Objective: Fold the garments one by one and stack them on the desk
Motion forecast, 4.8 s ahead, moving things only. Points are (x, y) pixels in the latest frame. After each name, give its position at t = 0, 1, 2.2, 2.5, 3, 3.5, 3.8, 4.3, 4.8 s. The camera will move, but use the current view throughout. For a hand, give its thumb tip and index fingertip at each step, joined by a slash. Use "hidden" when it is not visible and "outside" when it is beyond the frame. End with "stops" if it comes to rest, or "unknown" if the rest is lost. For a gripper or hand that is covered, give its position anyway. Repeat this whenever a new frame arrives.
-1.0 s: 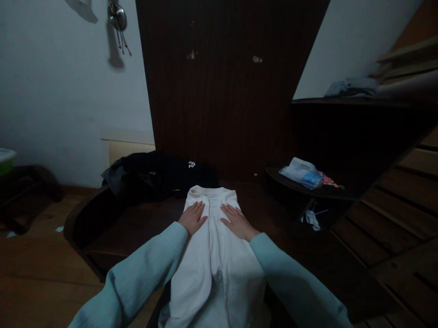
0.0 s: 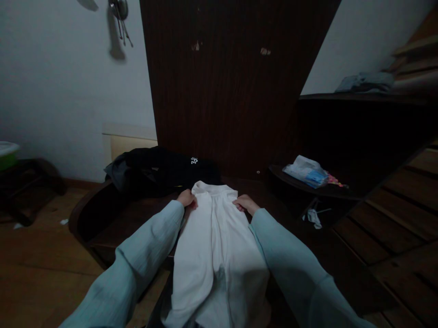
white garment: (216, 246) (219, 219) (221, 227) (220, 229) (220, 227) (221, 230) stops
left hand: (194, 197)/(195, 197) (204, 191)/(204, 186) (187, 233)/(185, 230) (192, 235)/(191, 229) (181, 252)/(178, 247) (180, 271)/(179, 262) (178, 271)/(176, 272) (206, 276)/(203, 283) (185, 242)/(183, 248)

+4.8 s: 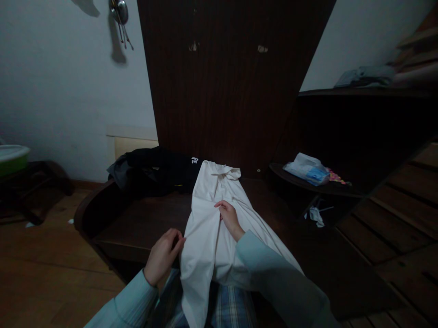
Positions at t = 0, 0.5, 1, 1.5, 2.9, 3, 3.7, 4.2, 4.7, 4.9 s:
left hand: (185, 238)/(183, 244) (188, 224)/(190, 212) (185, 225)/(193, 216) (187, 223)/(189, 213) (188, 246)/(187, 244) (188, 246)/(186, 242) (188, 245)/(187, 233) (188, 243)/(187, 234) (187, 250)/(189, 237) (187, 251)/(188, 239)
right hand: (220, 209)/(216, 208) (216, 208)/(212, 205) (213, 195)/(211, 194) (217, 198)/(218, 194) (212, 251)/(212, 242) (214, 247)/(214, 242) (220, 241)/(222, 240) (219, 237)/(225, 237) (219, 237)/(224, 237) (217, 242)/(224, 241)

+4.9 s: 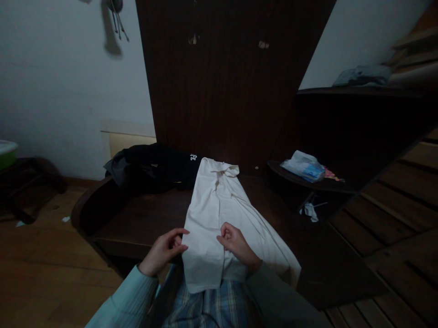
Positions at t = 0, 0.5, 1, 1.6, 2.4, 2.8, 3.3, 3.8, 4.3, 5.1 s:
white garment: (222, 220) (222, 219) (221, 221) (221, 220) (220, 220) (221, 227) stops
left hand: (188, 247)/(188, 235) (188, 243)/(188, 235) (210, 268)/(216, 249) (216, 250)/(220, 244) (213, 243)/(218, 239) (217, 258)/(216, 244) (209, 233)/(209, 222) (207, 229)/(209, 216) (192, 208)/(193, 202) (215, 211)/(218, 210)
right hand: (217, 238)/(224, 237) (219, 235)/(221, 235) (219, 243)/(220, 241) (220, 190)/(220, 191) (215, 187)/(215, 187) (215, 197)/(217, 193) (216, 201)/(220, 196) (219, 208)/(214, 205) (219, 208)/(214, 205) (223, 201)/(221, 200)

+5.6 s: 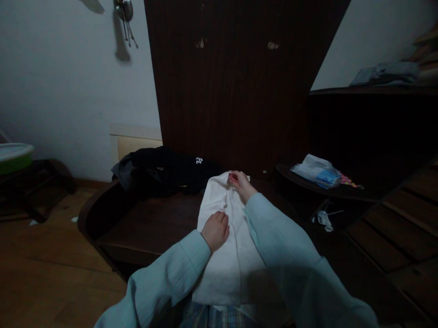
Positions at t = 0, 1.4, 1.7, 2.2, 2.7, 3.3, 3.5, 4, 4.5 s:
left hand: (228, 227)/(229, 220) (229, 227)/(229, 216) (206, 193)/(205, 194) (204, 190)/(206, 193) (207, 195)/(206, 194) stops
right hand: (229, 174)/(229, 173) (222, 181)/(225, 176) (222, 190)/(226, 188) (222, 191)/(222, 181) unknown

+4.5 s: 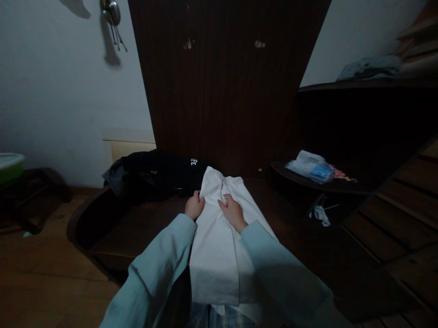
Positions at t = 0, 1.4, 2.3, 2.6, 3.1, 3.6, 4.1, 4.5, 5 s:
white garment: (227, 235) (227, 236) (227, 237) (227, 236) (226, 237) (232, 238) (234, 238) stops
left hand: (203, 198)/(201, 194) (200, 196)/(201, 197) (198, 195)/(201, 198) (198, 195)/(201, 198) (198, 196)/(199, 193) (219, 219)/(221, 216) (243, 219)/(249, 217) (239, 221)/(244, 220) (240, 216)/(245, 214)
right hand: (219, 202)/(221, 197) (219, 205)/(221, 201) (223, 217)/(219, 213) (224, 218)/(219, 213) (224, 218)/(218, 214) (269, 247)/(268, 242) (283, 263)/(284, 270) (265, 278)/(267, 284) (287, 303)/(284, 299)

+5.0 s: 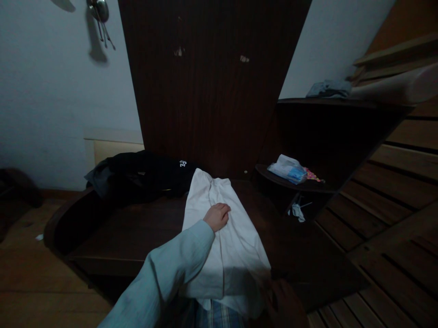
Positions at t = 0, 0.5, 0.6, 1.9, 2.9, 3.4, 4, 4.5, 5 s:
left hand: (226, 214)/(231, 212) (227, 210)/(229, 211) (227, 211)/(229, 210) (227, 221)/(227, 216) (218, 214)/(221, 214) (220, 217)/(222, 208) stops
right hand: (265, 290)/(263, 288) (258, 308)/(257, 316) (260, 287)/(259, 294) unknown

